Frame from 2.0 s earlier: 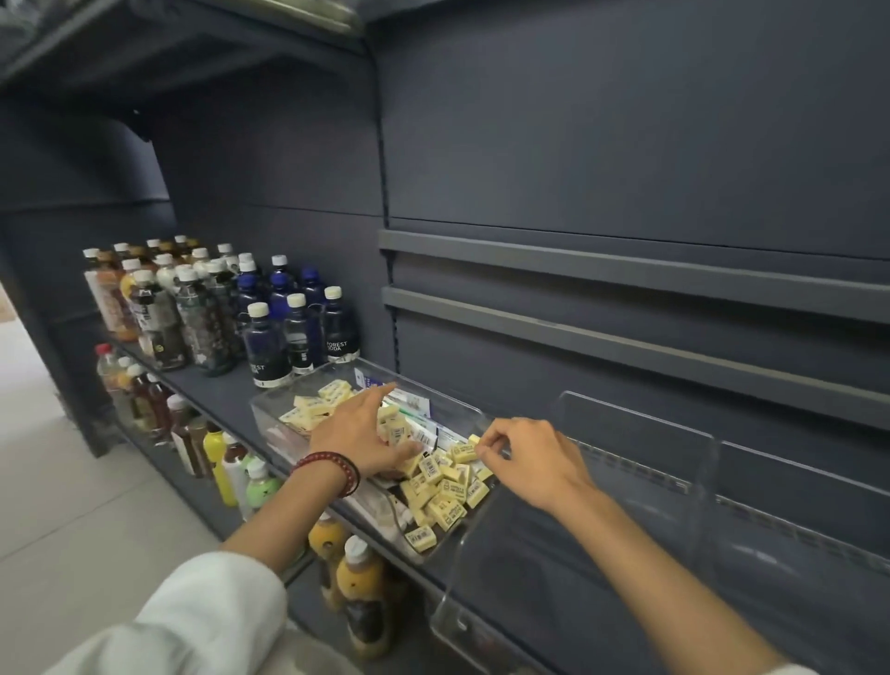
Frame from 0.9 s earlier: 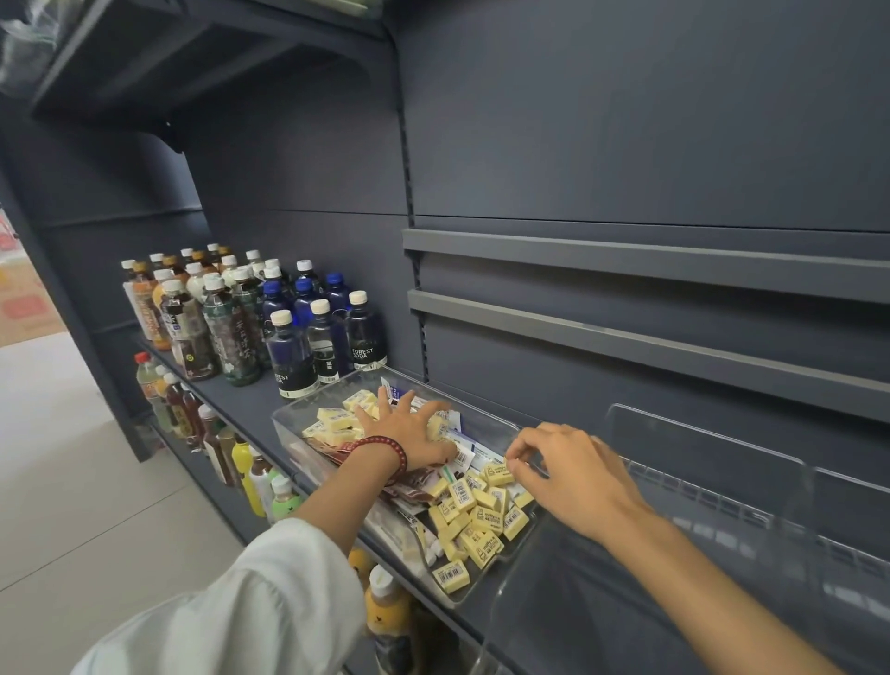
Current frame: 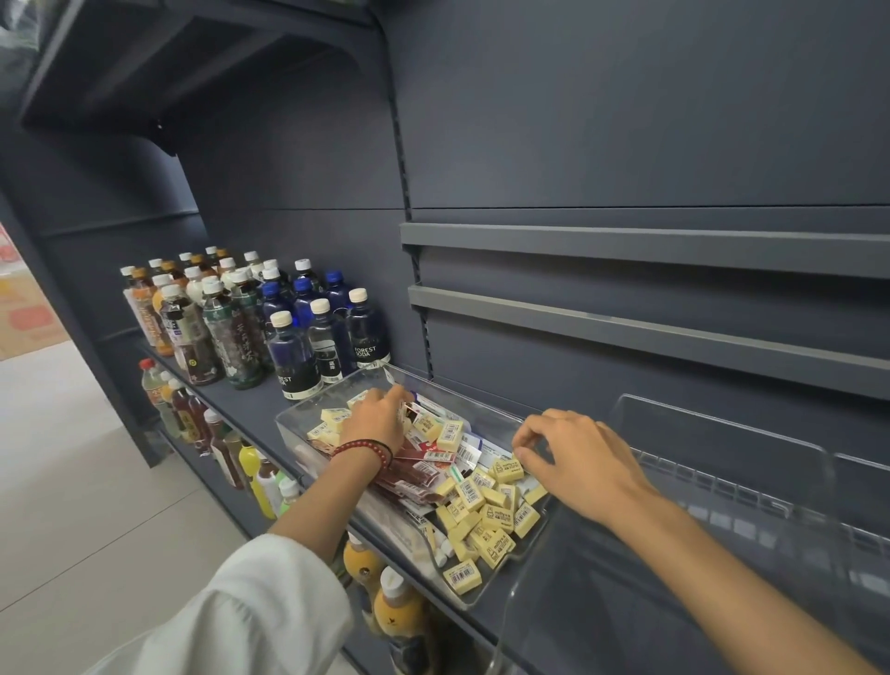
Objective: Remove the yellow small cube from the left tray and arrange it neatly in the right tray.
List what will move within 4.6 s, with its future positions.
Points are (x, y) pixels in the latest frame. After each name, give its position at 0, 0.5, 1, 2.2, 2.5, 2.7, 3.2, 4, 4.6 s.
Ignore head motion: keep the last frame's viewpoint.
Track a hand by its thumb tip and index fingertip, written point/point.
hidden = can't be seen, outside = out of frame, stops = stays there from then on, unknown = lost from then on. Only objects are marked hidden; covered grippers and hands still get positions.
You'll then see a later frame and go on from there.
handful of yellow erasers: (406, 415) (417, 427) (426, 423) outside outside outside outside outside outside
left hand: (399, 419)/(408, 397) (436, 444)/(406, 397) (437, 441)/(416, 410) outside outside outside outside outside outside
right hand: (517, 441)/(511, 441) (506, 462)/(499, 460) (501, 470)/(498, 468) outside outside outside outside outside outside

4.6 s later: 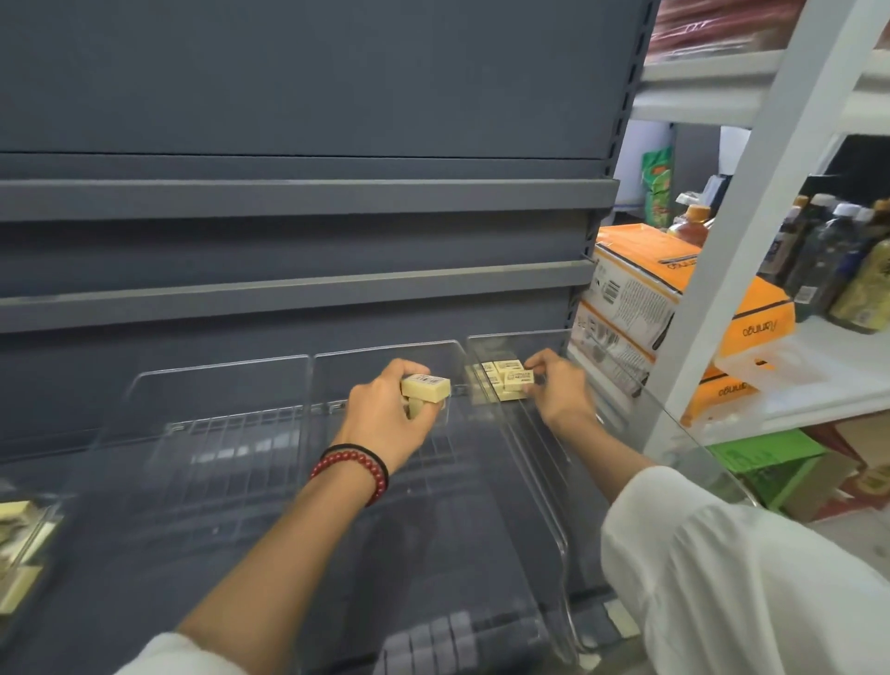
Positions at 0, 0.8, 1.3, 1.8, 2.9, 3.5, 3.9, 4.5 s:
handful of yellow erasers: (421, 392) (431, 385) (431, 383) (434, 388) (436, 391) (435, 394) (432, 400) (442, 389)
small yellow eraser: (427, 387) (437, 383) (446, 374) (533, 384) (523, 425) (515, 395) (506, 384) hidden
left hand: (438, 396)/(431, 374) (446, 388)/(439, 375) (444, 390)/(443, 358) (450, 384)/(442, 362) (447, 386)/(444, 377) (452, 378)/(436, 385) (444, 394)/(438, 394) (440, 373)/(443, 375)
right hand: (529, 389)/(525, 371) (463, 391)/(462, 377) (444, 388)/(450, 375) (518, 391)/(530, 380) (519, 445)/(512, 403) (517, 416)/(508, 408) (514, 410)/(496, 403) (462, 408)/(467, 393)

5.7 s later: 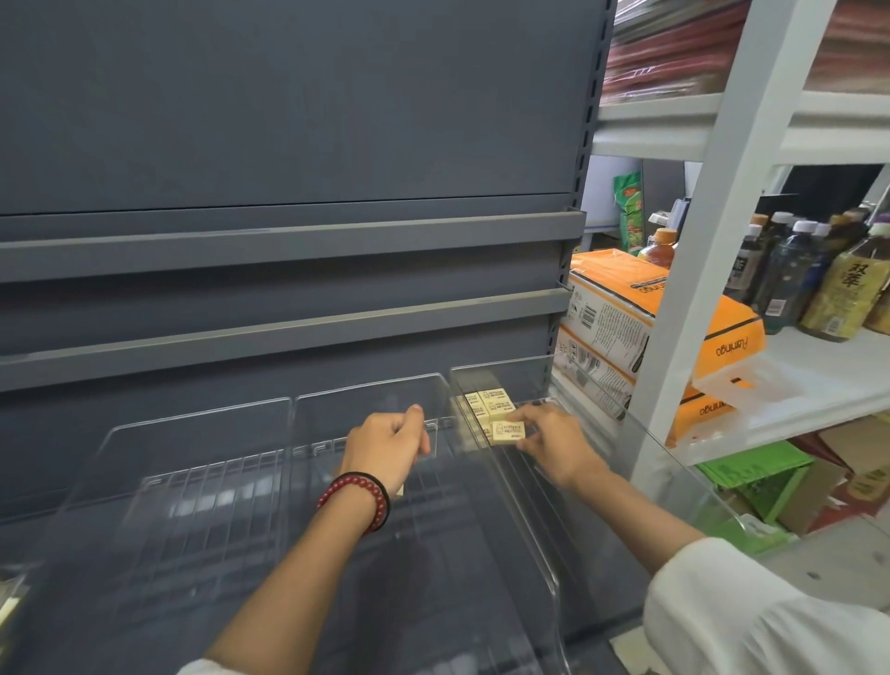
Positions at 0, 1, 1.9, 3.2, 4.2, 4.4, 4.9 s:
handful of yellow erasers: hidden (387, 452) (398, 471) (410, 458) (362, 399) hidden hidden
small yellow eraser: hidden (390, 448) (519, 409) (507, 434) hidden hidden (502, 432)
small yellow eraser: hidden (382, 473) (399, 486) (421, 479) (404, 430) (448, 414) (527, 427)
small yellow eraser: hidden hidden hidden (400, 440) (360, 396) (379, 412) (414, 436)
left hand: (413, 400)/(425, 453) (371, 362)/(393, 391) (427, 443)/(409, 400) (424, 421)/(428, 417) (373, 378)/(360, 361) (390, 396)/(380, 395) (422, 433)/(433, 420)
right hand: (518, 443)/(505, 419) (415, 445)/(413, 408) (507, 430)/(510, 391) (508, 431)/(517, 423) (415, 443)/(411, 416) (461, 428)/(450, 401) (535, 428)/(532, 409)

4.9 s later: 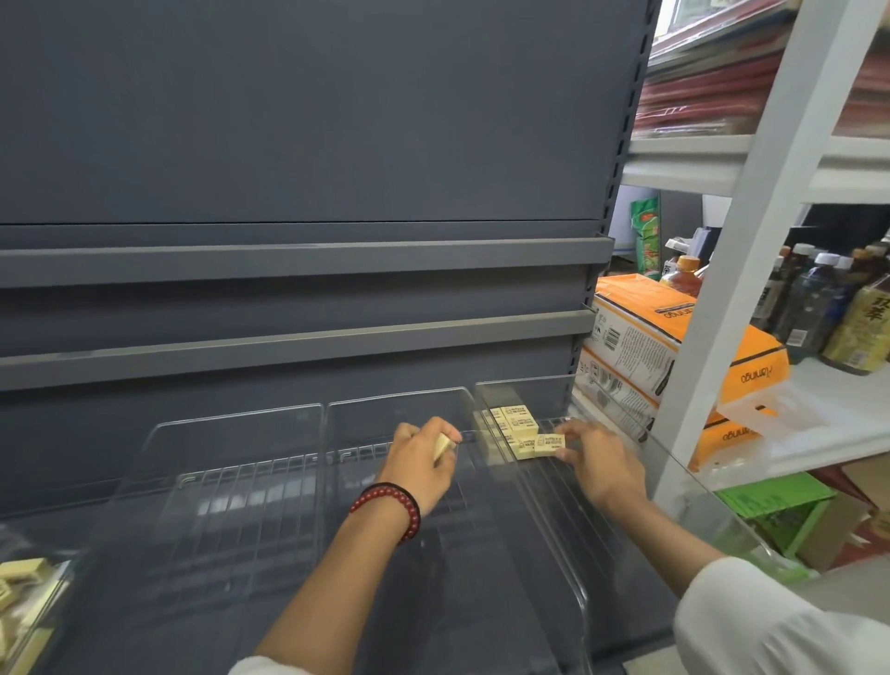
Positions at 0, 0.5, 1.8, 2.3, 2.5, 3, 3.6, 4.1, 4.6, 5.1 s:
small yellow eraser: (549, 444) (530, 436) hidden hidden hidden hidden hidden hidden hidden hidden
small yellow eraser: (442, 447) (440, 442) (521, 414) (529, 474) (525, 463) hidden hidden hidden hidden hidden
left hand: (451, 444)/(461, 432) (451, 441)/(452, 429) (443, 439)/(442, 433) (451, 450)/(445, 454) (452, 453)/(445, 457) (433, 448)/(430, 452) (212, 467)/(218, 462) outside outside outside
right hand: (558, 446)/(555, 427) (544, 429)/(538, 421) (516, 426)/(519, 402) (520, 484)/(521, 463) (522, 462)/(521, 450) (502, 426)/(505, 433) (265, 467)/(269, 460) outside outside outside

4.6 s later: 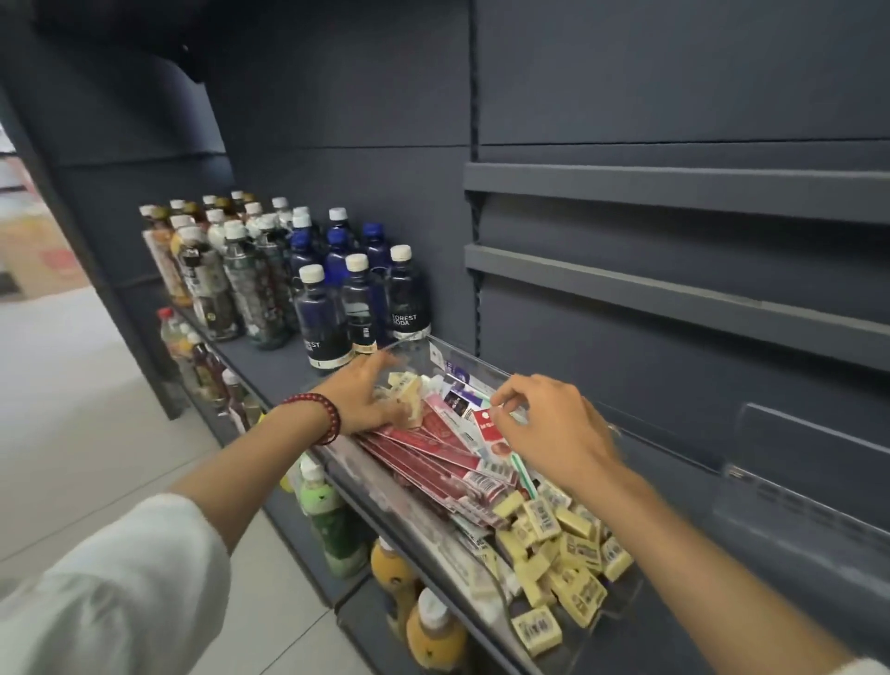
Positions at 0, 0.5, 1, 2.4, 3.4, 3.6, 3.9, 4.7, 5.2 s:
second handful of yellow erasers: (403, 397) (410, 403) (409, 401) (415, 401) (405, 395) (420, 372) (508, 328) hidden hidden
small yellow eraser: hidden hidden hidden hidden hidden (420, 354) (538, 304) hidden hidden
small yellow eraser: hidden hidden hidden hidden hidden hidden (477, 370) outside outside
left hand: (409, 408)/(399, 362) (423, 428)/(424, 361) (426, 429)/(420, 382) (432, 426)/(424, 382) (410, 401)/(410, 356) (429, 385)/(420, 344) (524, 338)/(525, 298) unknown
right hand: (492, 402)/(489, 398) (497, 410)/(489, 404) (506, 420)/(497, 417) (506, 417)/(502, 414) (511, 400)/(504, 400) (521, 386)/(512, 386) (630, 346)/(630, 325) unknown

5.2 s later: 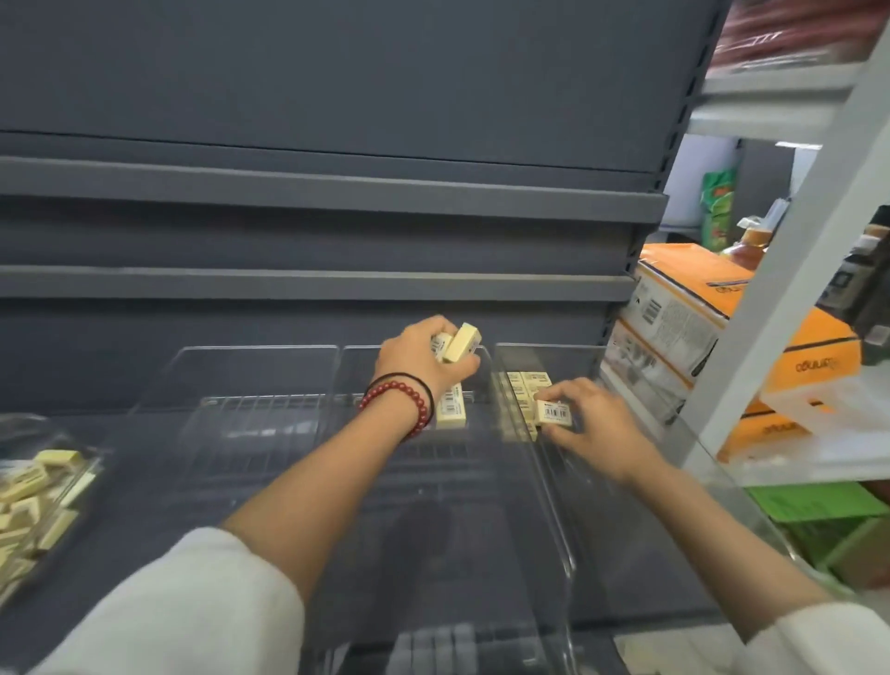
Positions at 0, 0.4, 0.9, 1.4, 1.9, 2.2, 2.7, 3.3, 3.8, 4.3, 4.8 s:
second handful of yellow erasers: (453, 356) (473, 403) (463, 408) (467, 403) (460, 402) (448, 389) (414, 353) (463, 379) (461, 383) (462, 390) (464, 397)
small yellow eraser: (553, 413) (554, 430) (578, 455) (576, 455) (546, 412) (538, 412) hidden hidden hidden hidden hidden
small yellow eraser: (451, 409) (465, 463) (455, 465) (459, 462) (452, 462) (448, 450) (431, 413) (562, 429) (567, 449) (555, 429) (548, 428)
left hand: (481, 353)/(464, 345) (500, 403)/(484, 391) (489, 407)/(473, 392) (494, 402)/(477, 388) (487, 404)/(468, 392) (473, 386)/(456, 381) (439, 345)/(419, 346) (486, 379)/(464, 375) (485, 385)/(465, 374) (485, 392)/(467, 380) (485, 400)/(468, 386)
right hand: (543, 425)/(536, 397) (552, 435)/(553, 414) (583, 473)/(578, 448) (573, 468)/(575, 437) (537, 422)/(538, 403) (532, 394)/(535, 382) (429, 407)/(437, 371) (550, 450)/(563, 424) (577, 463)/(566, 435) (561, 441)/(573, 416) (544, 403)/(561, 385)

